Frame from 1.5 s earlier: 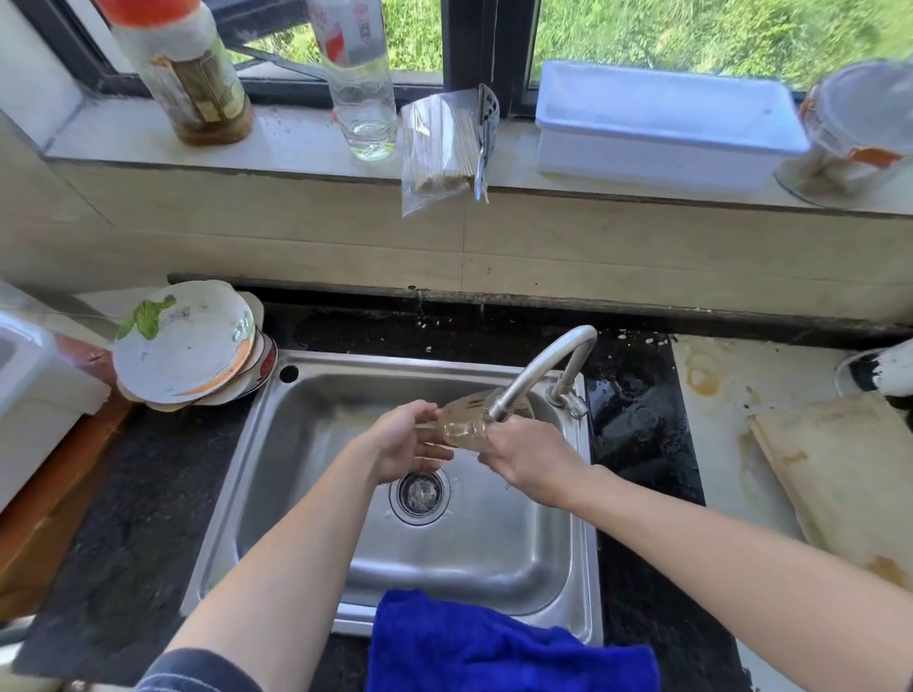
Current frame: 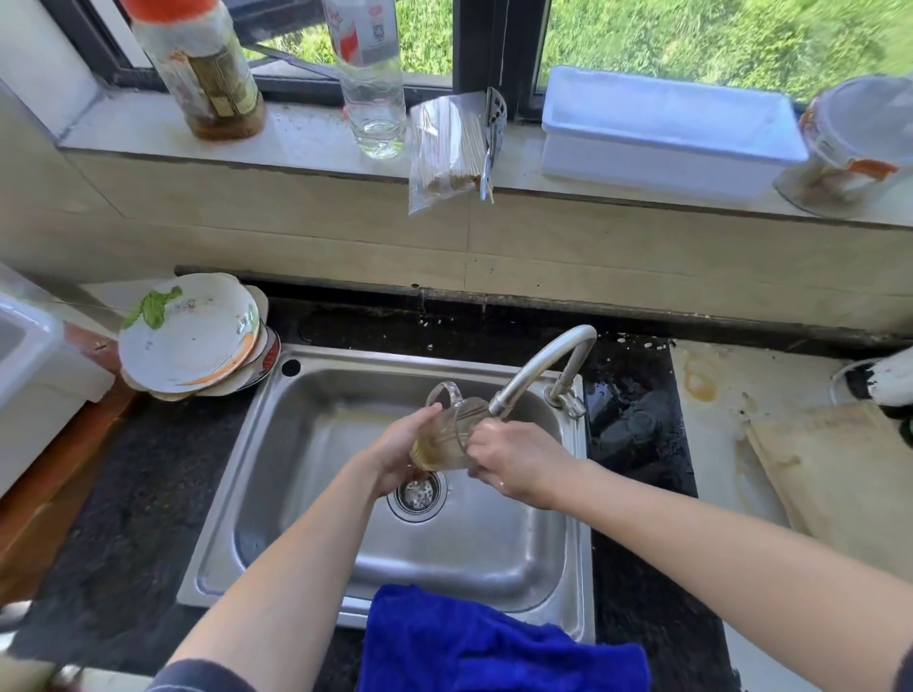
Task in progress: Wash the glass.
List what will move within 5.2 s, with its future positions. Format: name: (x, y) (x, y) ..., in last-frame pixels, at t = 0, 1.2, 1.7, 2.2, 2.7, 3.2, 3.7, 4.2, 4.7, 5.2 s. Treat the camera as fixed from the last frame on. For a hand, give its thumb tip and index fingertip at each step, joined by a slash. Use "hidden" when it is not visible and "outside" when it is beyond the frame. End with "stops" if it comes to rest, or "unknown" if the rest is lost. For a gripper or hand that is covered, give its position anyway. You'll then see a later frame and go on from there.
clear ribbed glass mug: (451, 435) (453, 439) (454, 435) (448, 439) (457, 436) (469, 434) (476, 435) (462, 452) (483, 432) (476, 409)
left hand: (441, 409)/(457, 427) (439, 412)/(456, 440) (440, 406)/(438, 429) (433, 405)/(437, 436) (450, 403)/(464, 425) (436, 423)/(454, 440) (458, 431)/(471, 436) (431, 449)/(428, 472) (450, 433)/(453, 442) (439, 393)/(433, 405)
right hand: (472, 468)/(471, 457) (468, 472)/(470, 462) (478, 480)/(471, 459) (490, 453)/(471, 456) (494, 468)/(480, 465) (487, 466)/(487, 459) (480, 469)/(482, 450) (485, 419)/(478, 431) (473, 441)/(515, 432) (482, 441)/(491, 420)

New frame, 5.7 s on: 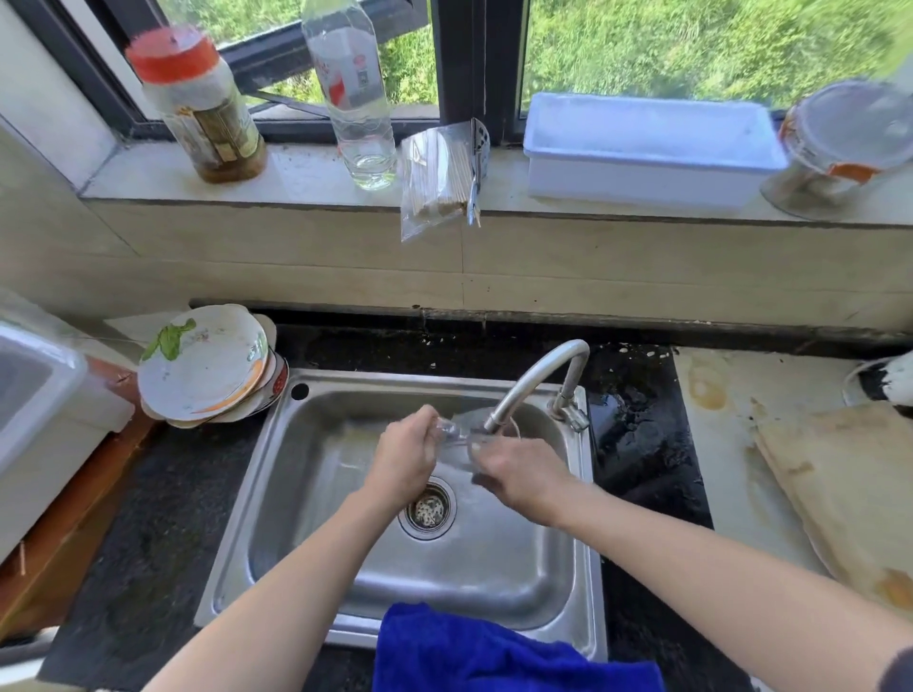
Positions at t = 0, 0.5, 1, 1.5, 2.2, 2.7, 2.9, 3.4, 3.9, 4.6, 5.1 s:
clear ribbed glass mug: (476, 439) (473, 428) (477, 431) (498, 453) (519, 446) (507, 453) (488, 441) (500, 451) (501, 441) (521, 440) (496, 435)
left hand: (438, 424)/(435, 436) (437, 440)/(437, 452) (448, 444)/(450, 456) (470, 447)/(475, 455) (492, 424)/(493, 418) (476, 392)/(479, 429) (451, 397)/(465, 421) (450, 428)/(459, 432) (471, 449)/(492, 444) (509, 419)/(525, 412) (466, 446)/(485, 439)
right hand: (475, 472)/(477, 461) (485, 452)/(480, 447) (493, 444)/(494, 444) (498, 411)/(486, 429) (528, 399)/(512, 410) (498, 401)/(479, 422) (487, 416)/(477, 435) (512, 406)/(511, 413) (532, 422)/(525, 441) (550, 424)/(536, 439) (527, 408)/(516, 430)

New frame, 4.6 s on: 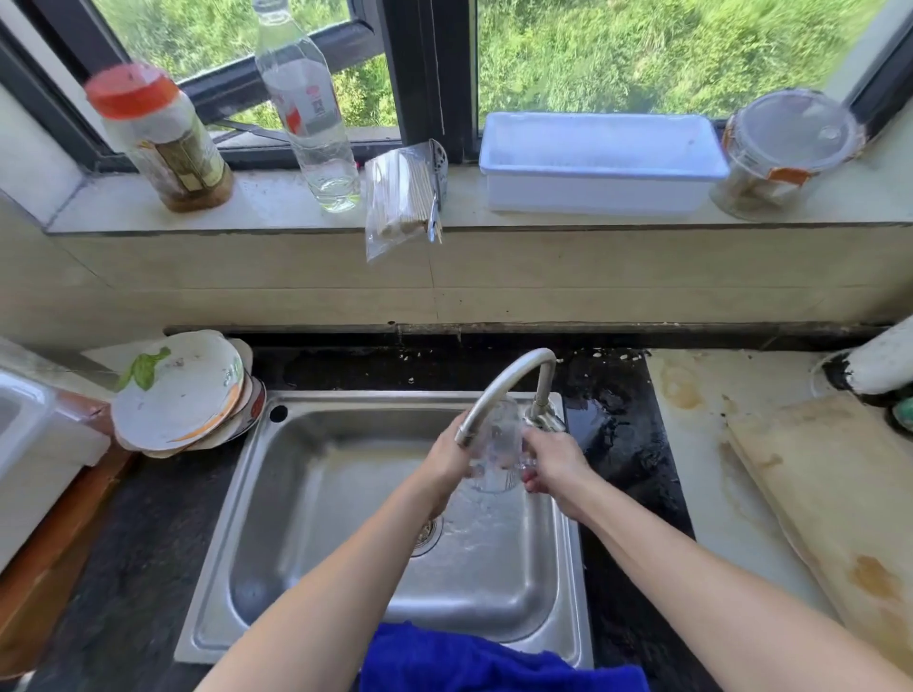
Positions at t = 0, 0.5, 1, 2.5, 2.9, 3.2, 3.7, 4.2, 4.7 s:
clear ribbed glass mug: (495, 449) (471, 446) (464, 457) (463, 462) (456, 460) (452, 447) (462, 475) (449, 460) (454, 462)
left hand: (482, 430)/(497, 422) (441, 459)/(460, 451) (440, 432)/(441, 455) (445, 463)/(460, 480) (451, 467)/(429, 460) (430, 439)/(429, 469) (435, 478)/(452, 458) (435, 484)/(429, 485) (415, 435)/(423, 451)
right hand: (523, 433)/(510, 448) (499, 418)/(490, 440) (495, 407)/(486, 429) (480, 410)/(485, 412) (464, 423)/(464, 418) (460, 421)/(445, 430) (470, 397)/(461, 413) (423, 471)/(439, 422) (481, 422)/(469, 437)

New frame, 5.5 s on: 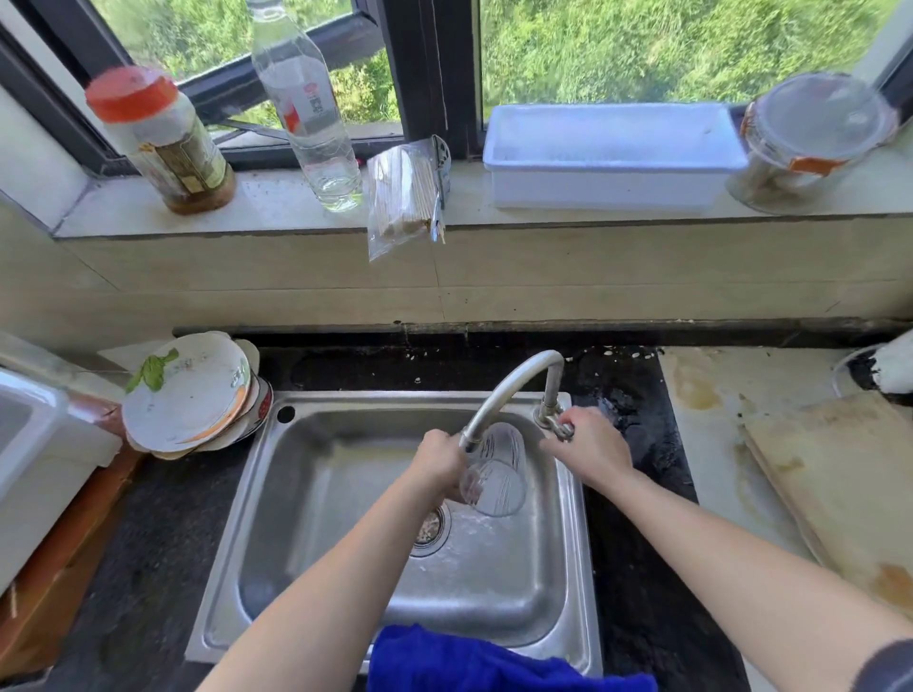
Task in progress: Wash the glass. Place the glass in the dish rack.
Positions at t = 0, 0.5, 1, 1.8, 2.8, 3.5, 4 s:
clear ribbed glass mug: (496, 469) (495, 477) (488, 489) (518, 535) hidden hidden hidden
left hand: (468, 457)/(472, 460) (456, 466)/(468, 467) (453, 492)/(453, 496) (416, 505)/(420, 496) unknown
right hand: (541, 440)/(557, 427) (562, 414)/(564, 412) (471, 481)/(482, 450) (483, 532)/(534, 491) unknown

